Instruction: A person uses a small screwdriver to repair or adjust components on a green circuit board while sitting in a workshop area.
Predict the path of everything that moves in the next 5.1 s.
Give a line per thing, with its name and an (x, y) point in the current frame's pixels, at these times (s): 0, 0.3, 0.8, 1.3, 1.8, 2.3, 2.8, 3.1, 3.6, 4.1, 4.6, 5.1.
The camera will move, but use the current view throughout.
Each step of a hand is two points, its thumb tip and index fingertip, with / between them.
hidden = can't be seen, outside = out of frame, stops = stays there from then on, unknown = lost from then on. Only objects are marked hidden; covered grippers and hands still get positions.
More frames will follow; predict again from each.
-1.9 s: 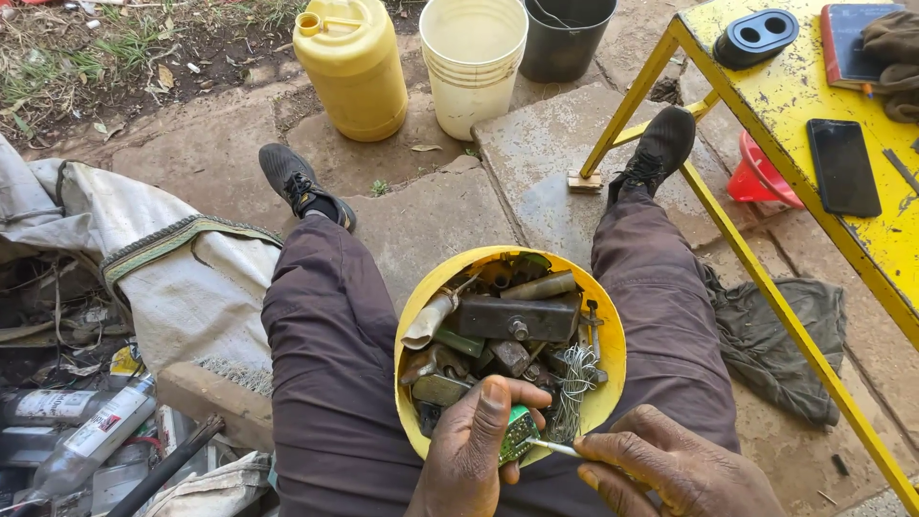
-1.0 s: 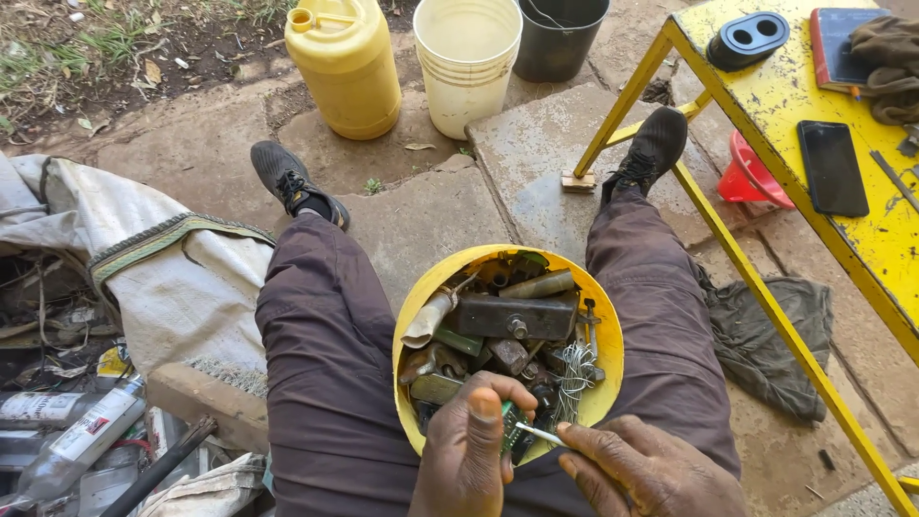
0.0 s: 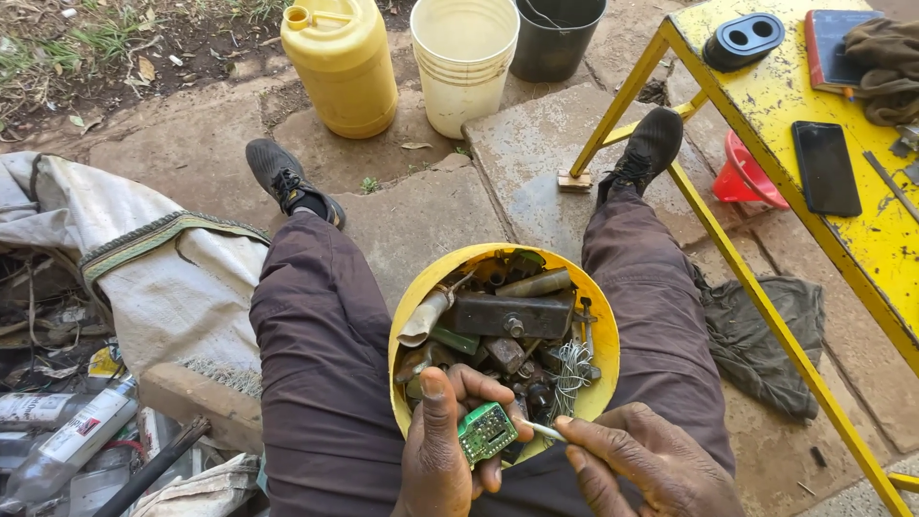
small green circuit board module: (487, 432) (490, 434) (500, 444) (489, 420) (477, 423) (459, 411) (461, 409) (455, 396) (458, 403) (483, 420) (503, 474) (508, 448)
small clear-handled screwdriver: (560, 437) (556, 438) (573, 462) (574, 418) (574, 420) (546, 437) (559, 444) (553, 455) (547, 459) (540, 440) (587, 498) (586, 481)
left hand: (426, 374)/(504, 403) (439, 385)/(507, 408) (463, 427)/(517, 428) (475, 383)/(502, 389) (451, 359)/(508, 392) (398, 353)/(497, 382) (420, 356)/(493, 390) (427, 358)/(490, 366) (421, 356)/(493, 379) (447, 378)/(508, 402) (543, 463)/(514, 432) (549, 444)/(521, 413)
right hand: (576, 449)/(557, 417) (577, 451)/(559, 420) (586, 478)/(554, 440) (586, 427)/(558, 415) (576, 446)/(557, 391) (544, 465)/(533, 418) (556, 470)/(553, 422) (554, 477)/(545, 432) (549, 485)/(534, 437) (570, 467)/(546, 436) outside/(559, 469) (586, 504)/(564, 453)

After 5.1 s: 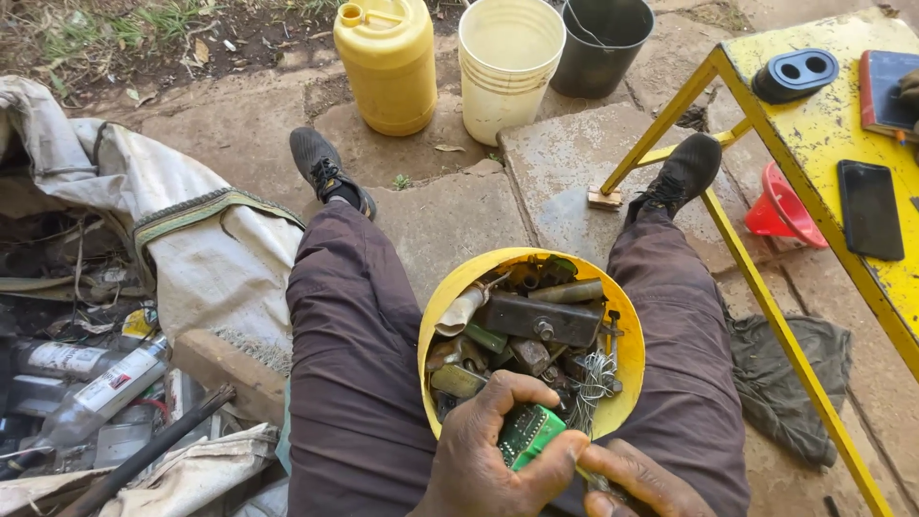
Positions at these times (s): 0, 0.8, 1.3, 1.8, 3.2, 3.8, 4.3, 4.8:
small green circuit board module: (530, 437) (524, 455) (507, 485) (501, 479) (496, 482) (496, 475) (505, 480) (496, 462)
small clear-handled screwdriver: (597, 483) (572, 485) (547, 506) (541, 504) (540, 514) (529, 502) (535, 504) (541, 492)
left hand: (570, 437)/(546, 405) (569, 481)/(559, 446) (542, 505)/(527, 486) (535, 500)/(531, 481) (530, 496)/(518, 474) (524, 489)/(519, 462) (536, 482)/(522, 458) (532, 469)/(516, 435)
right hand: (595, 504)/(577, 453) outside/(590, 473) outside/(562, 505) outside/(557, 502) outside/(534, 498) outside/(540, 492) outside/(546, 511) outside/(542, 477)

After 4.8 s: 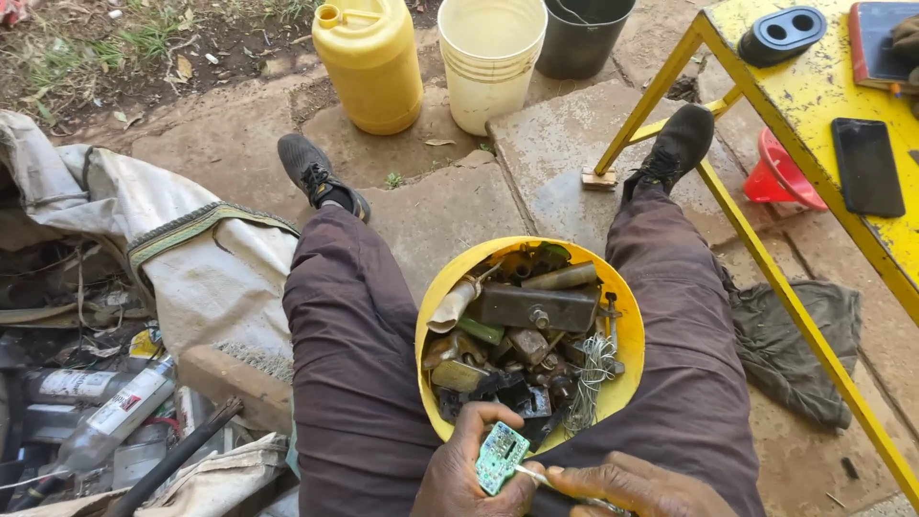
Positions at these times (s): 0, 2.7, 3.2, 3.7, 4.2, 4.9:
small green circuit board module: (500, 457) (493, 488) (489, 483) (489, 483) (504, 464) (513, 470)
small clear-handled screwdriver: (549, 483) hidden hidden (553, 509) (551, 501) (542, 490)
left hand: (536, 461)/(519, 428) (528, 508)/(535, 458) outside/(535, 462) (529, 511)/(533, 471) (535, 491)/(533, 449) (540, 487)/(536, 453)

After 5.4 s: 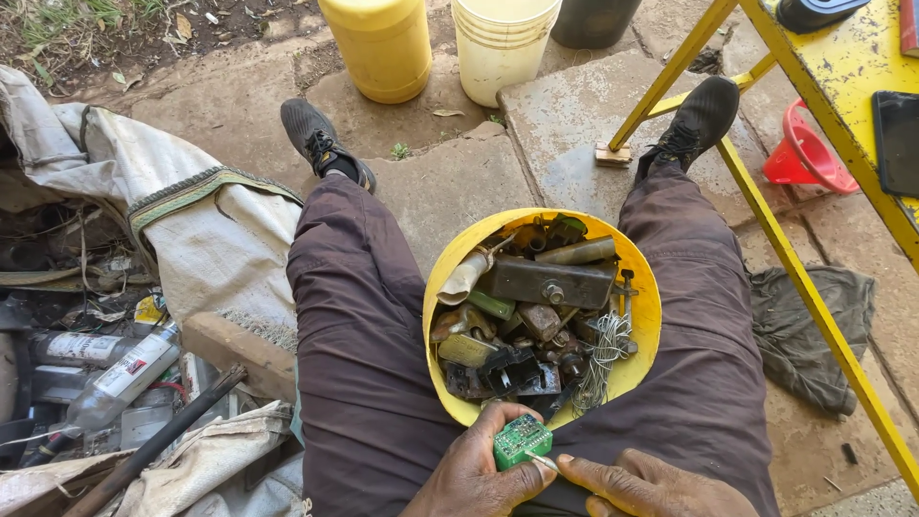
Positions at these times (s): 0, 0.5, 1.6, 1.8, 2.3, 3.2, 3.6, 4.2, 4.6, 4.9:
small green circuit board module: (521, 442) (502, 448) (516, 442) (517, 440) (518, 440) (518, 442) (520, 450) (528, 450) stops
small clear-handled screwdriver: (553, 464) hidden (559, 463) (555, 462) (555, 459) (550, 455) (559, 475) (565, 479) (563, 475) (563, 472)
left hand: (552, 462)/(544, 426) (528, 472)/(515, 423) (545, 457)/(531, 433) (545, 456)/(533, 433) (547, 451)/(536, 432) (547, 452)/(529, 429) (552, 460)/(538, 425) (549, 467)/(543, 412) stops

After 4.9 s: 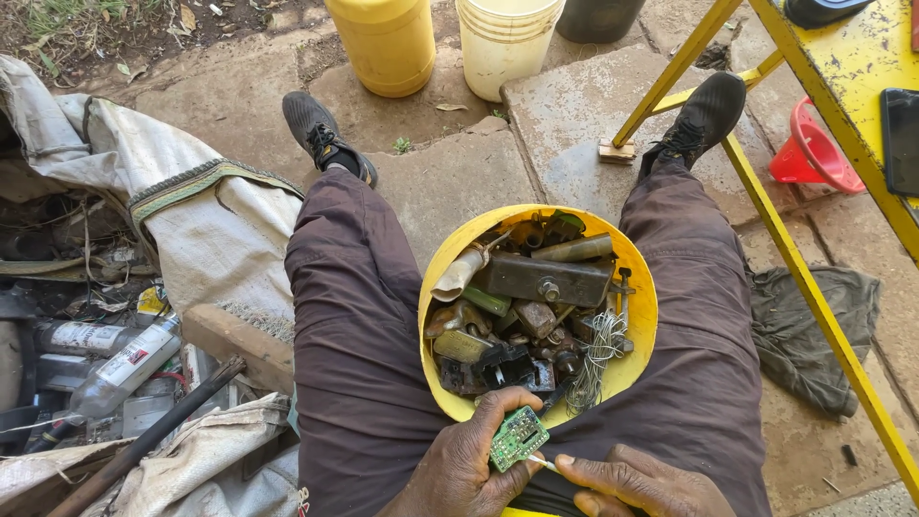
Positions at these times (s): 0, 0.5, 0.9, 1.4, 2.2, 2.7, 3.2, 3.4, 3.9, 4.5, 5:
small green circuit board module: (517, 438) (516, 435) (516, 435) (534, 445) (390, 354) (398, 338) (423, 371) (454, 371) (458, 357) (509, 371) (513, 373)
small clear-handled screwdriver: (556, 467) (556, 464) (565, 468) (601, 483) (689, 298) (676, 296) (694, 309) (680, 325) (676, 325) (650, 320) (568, 400)
left hand: (541, 459)/(537, 403) (539, 458)/(536, 404) (542, 454)/(537, 400) (555, 458)/(544, 399) (428, 348)/(392, 318) (428, 340)/(401, 307) (460, 363)/(428, 323) (487, 367)/(462, 316) (496, 358)/(467, 307) (530, 396)/(519, 324) (514, 400)/(535, 326)
right hand: (586, 499)/(564, 452) (585, 500)/(559, 452) (591, 499)/(562, 457) (621, 502)/(592, 472) (662, 296)/(660, 279) (652, 305)/(653, 287) (662, 309)/(672, 273) (651, 320)/(659, 290) (649, 321)/(648, 298) (650, 333)/(627, 301) (559, 421)/(550, 377)

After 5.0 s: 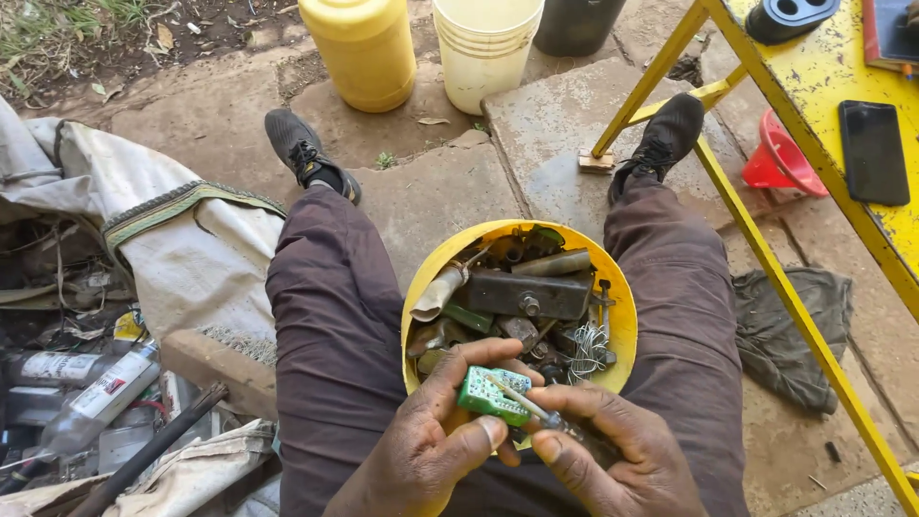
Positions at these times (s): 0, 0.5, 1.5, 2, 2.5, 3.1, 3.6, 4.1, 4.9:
small green circuit board module: (495, 395) (441, 391) (446, 396) (460, 407) (453, 401) (437, 393) (459, 400) (451, 392) (450, 421)
small clear-handled screwdriver: (551, 419) (546, 452) (537, 459) (544, 464) (536, 460) (526, 454) (542, 457) (529, 450) (554, 474)
left hand: (497, 422)/(516, 346) (396, 336)/(459, 363) (395, 340)/(460, 366) (406, 350)/(471, 377) (400, 348)/(463, 370) (394, 343)/(455, 364) (407, 347)/(467, 373) (395, 342)/(458, 362) (434, 350)/(488, 392)
right hand: (542, 441)/(533, 396) (553, 479)/(535, 424) (554, 478)/(528, 436) (556, 479)/(529, 437) unknown

